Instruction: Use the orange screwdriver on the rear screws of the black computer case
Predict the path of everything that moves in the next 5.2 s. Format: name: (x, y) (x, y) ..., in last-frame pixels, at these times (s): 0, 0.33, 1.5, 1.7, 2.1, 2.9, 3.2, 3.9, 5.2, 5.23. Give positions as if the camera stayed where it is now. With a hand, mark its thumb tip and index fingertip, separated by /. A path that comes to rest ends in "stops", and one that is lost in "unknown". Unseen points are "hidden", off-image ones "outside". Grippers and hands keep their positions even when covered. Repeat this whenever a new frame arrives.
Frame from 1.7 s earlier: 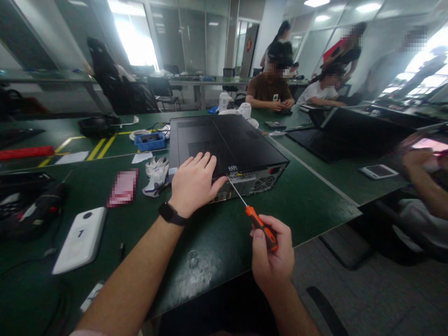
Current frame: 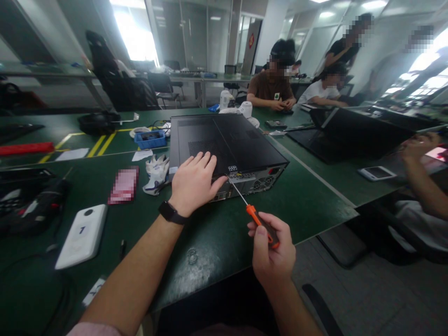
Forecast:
right hand: (257, 226)/(258, 214) (256, 228)/(258, 215) (266, 222)/(262, 219) (262, 228)/(262, 219) (268, 225)/(259, 230) (261, 228)/(256, 234) (263, 228)/(260, 224) (264, 227)/(261, 219) (258, 229)/(261, 217) (259, 229)/(261, 217)

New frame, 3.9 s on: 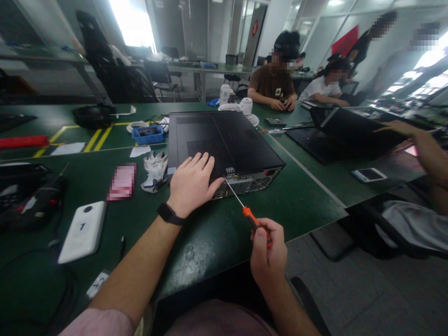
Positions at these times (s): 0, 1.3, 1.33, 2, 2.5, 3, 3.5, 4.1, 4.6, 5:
right hand: (257, 228)/(256, 220) (252, 229)/(255, 219) (253, 229)/(255, 218) (251, 231)/(253, 219) (253, 230)/(254, 219) (253, 230)/(254, 219) (257, 227)/(254, 218) (253, 228)/(253, 217) (248, 232)/(253, 219) (251, 229)/(253, 218)

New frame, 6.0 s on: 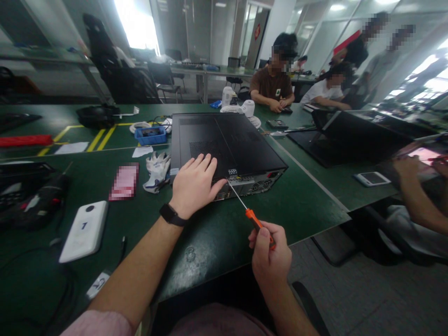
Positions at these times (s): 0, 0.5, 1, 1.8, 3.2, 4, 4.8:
right hand: (261, 226)/(256, 225) (258, 231)/(256, 224) (256, 230)/(255, 225) (257, 230)/(255, 225) (255, 231)/(254, 224) (251, 231)/(254, 225) (252, 234)/(255, 226)

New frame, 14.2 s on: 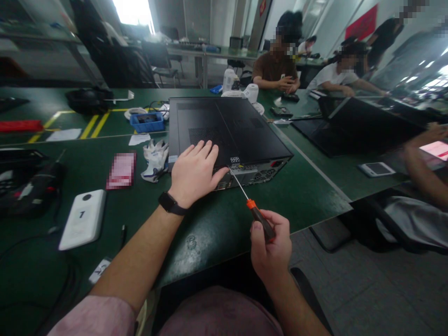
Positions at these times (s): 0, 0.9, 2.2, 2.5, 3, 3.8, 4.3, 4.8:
right hand: (256, 221)/(259, 214) (261, 218)/(259, 217) (261, 217)/(259, 217) (255, 221)/(259, 213) (257, 218)/(258, 214) (263, 213)/(259, 221) (254, 219)/(260, 214) (251, 221)/(260, 214)

